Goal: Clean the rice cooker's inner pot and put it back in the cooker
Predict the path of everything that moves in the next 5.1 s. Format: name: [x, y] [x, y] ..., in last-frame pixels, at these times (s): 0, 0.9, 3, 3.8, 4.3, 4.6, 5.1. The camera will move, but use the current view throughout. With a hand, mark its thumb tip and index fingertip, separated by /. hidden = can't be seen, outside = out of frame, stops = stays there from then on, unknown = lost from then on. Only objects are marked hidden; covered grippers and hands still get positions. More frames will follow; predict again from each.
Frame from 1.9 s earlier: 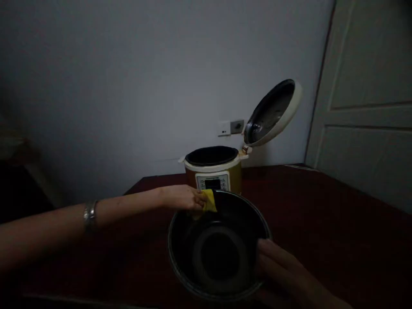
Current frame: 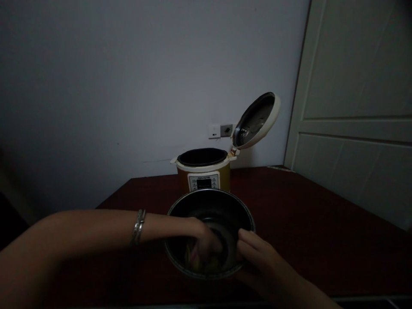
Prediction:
yellow cloth with black edging: [202, 261] [207, 238] [207, 189] [186, 228] [241, 242] [194, 245] [229, 220]
left hand: [205, 267]/[207, 262] [193, 194]/[192, 191] [194, 185]/[198, 194] [196, 187]/[194, 197] [197, 193]/[195, 200] [197, 193]/[196, 200] [195, 185]/[194, 191]
right hand: [237, 265]/[236, 266] [224, 255]/[202, 240] [212, 193]/[208, 191] [176, 226]/[173, 217] [223, 242]/[222, 243] [190, 250]/[180, 247] [220, 217]/[214, 215]

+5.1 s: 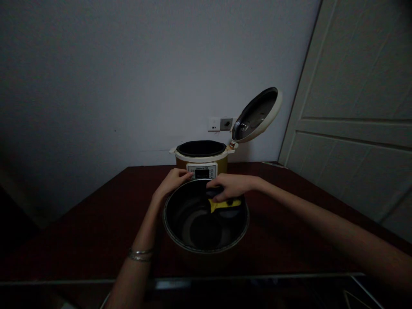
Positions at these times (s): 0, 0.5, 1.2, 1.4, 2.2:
gold inner pot with black lining: [206, 222] [207, 220] [206, 221] [207, 230] [223, 236]
yellow cloth with black edging: [225, 206] [260, 176] [265, 168] [230, 205] [210, 199]
left hand: [195, 173]/[193, 180] [268, 265]/[243, 232] [197, 202]/[194, 220] [186, 207]/[192, 213] [180, 219]/[193, 218]
right hand: [217, 203]/[211, 201] [258, 165]/[248, 169] [257, 166]/[258, 156] [238, 214]/[216, 199] [214, 218]/[185, 213]

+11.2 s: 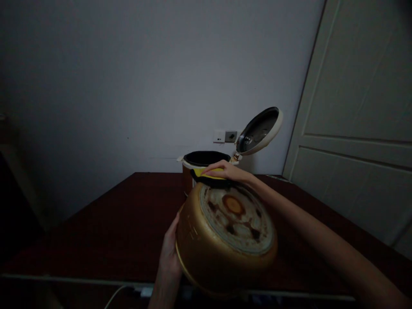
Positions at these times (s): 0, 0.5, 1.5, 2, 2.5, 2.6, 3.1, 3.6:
gold inner pot with black lining: [225, 237] [211, 226] [210, 227] [217, 234] [220, 237] [214, 233] [237, 243] [209, 233]
yellow cloth with black edging: [209, 176] [244, 198] [222, 183] [221, 188] [218, 190] [225, 193] [204, 203] [241, 216]
left hand: [187, 215]/[196, 206] [177, 218]/[186, 209] [175, 218]/[183, 210] [182, 222]/[191, 212] [184, 223]/[189, 210] [178, 224]/[184, 212] [192, 222]/[201, 209] [176, 223]/[181, 215]
right hand: [207, 175]/[201, 176] [248, 202]/[237, 196] [222, 192]/[210, 179] [224, 198]/[210, 186] [221, 197]/[207, 183] [229, 201]/[214, 187] [209, 218]/[188, 195] [246, 228]/[229, 205]

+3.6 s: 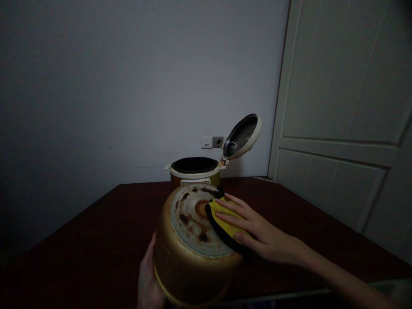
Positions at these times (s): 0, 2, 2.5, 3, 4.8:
gold inner pot with black lining: [199, 244] [199, 232] [201, 233] [203, 229] [190, 224]
yellow cloth with black edging: [228, 222] hidden [254, 235] [254, 235] [241, 219]
left hand: [164, 238]/[169, 228] [155, 229]/[165, 215] [166, 227]/[171, 220] [166, 220]/[173, 208] [161, 228]/[167, 210]

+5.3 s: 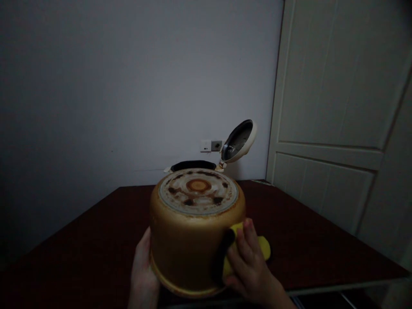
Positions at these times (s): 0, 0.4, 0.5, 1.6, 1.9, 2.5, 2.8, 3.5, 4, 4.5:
gold inner pot with black lining: [198, 232] [202, 221] [200, 219] [203, 232] [215, 238] [202, 228] [208, 223] [214, 217] [213, 221] [206, 228]
yellow cloth with black edging: [241, 252] [245, 253] [245, 247] hidden hidden [253, 267] [258, 226] [261, 215] [256, 218] [248, 224]
left hand: [164, 223]/[165, 212] [163, 217]/[173, 210] [161, 217]/[172, 213] [159, 227]/[160, 215] [171, 228]/[177, 217] [161, 221]/[176, 221] [184, 230]/[194, 222] [222, 267]/[215, 259] [199, 256]/[203, 254] [189, 261]/[193, 257]
right hand: [225, 278]/[223, 249] [192, 272]/[174, 249] [189, 264]/[173, 237] unknown

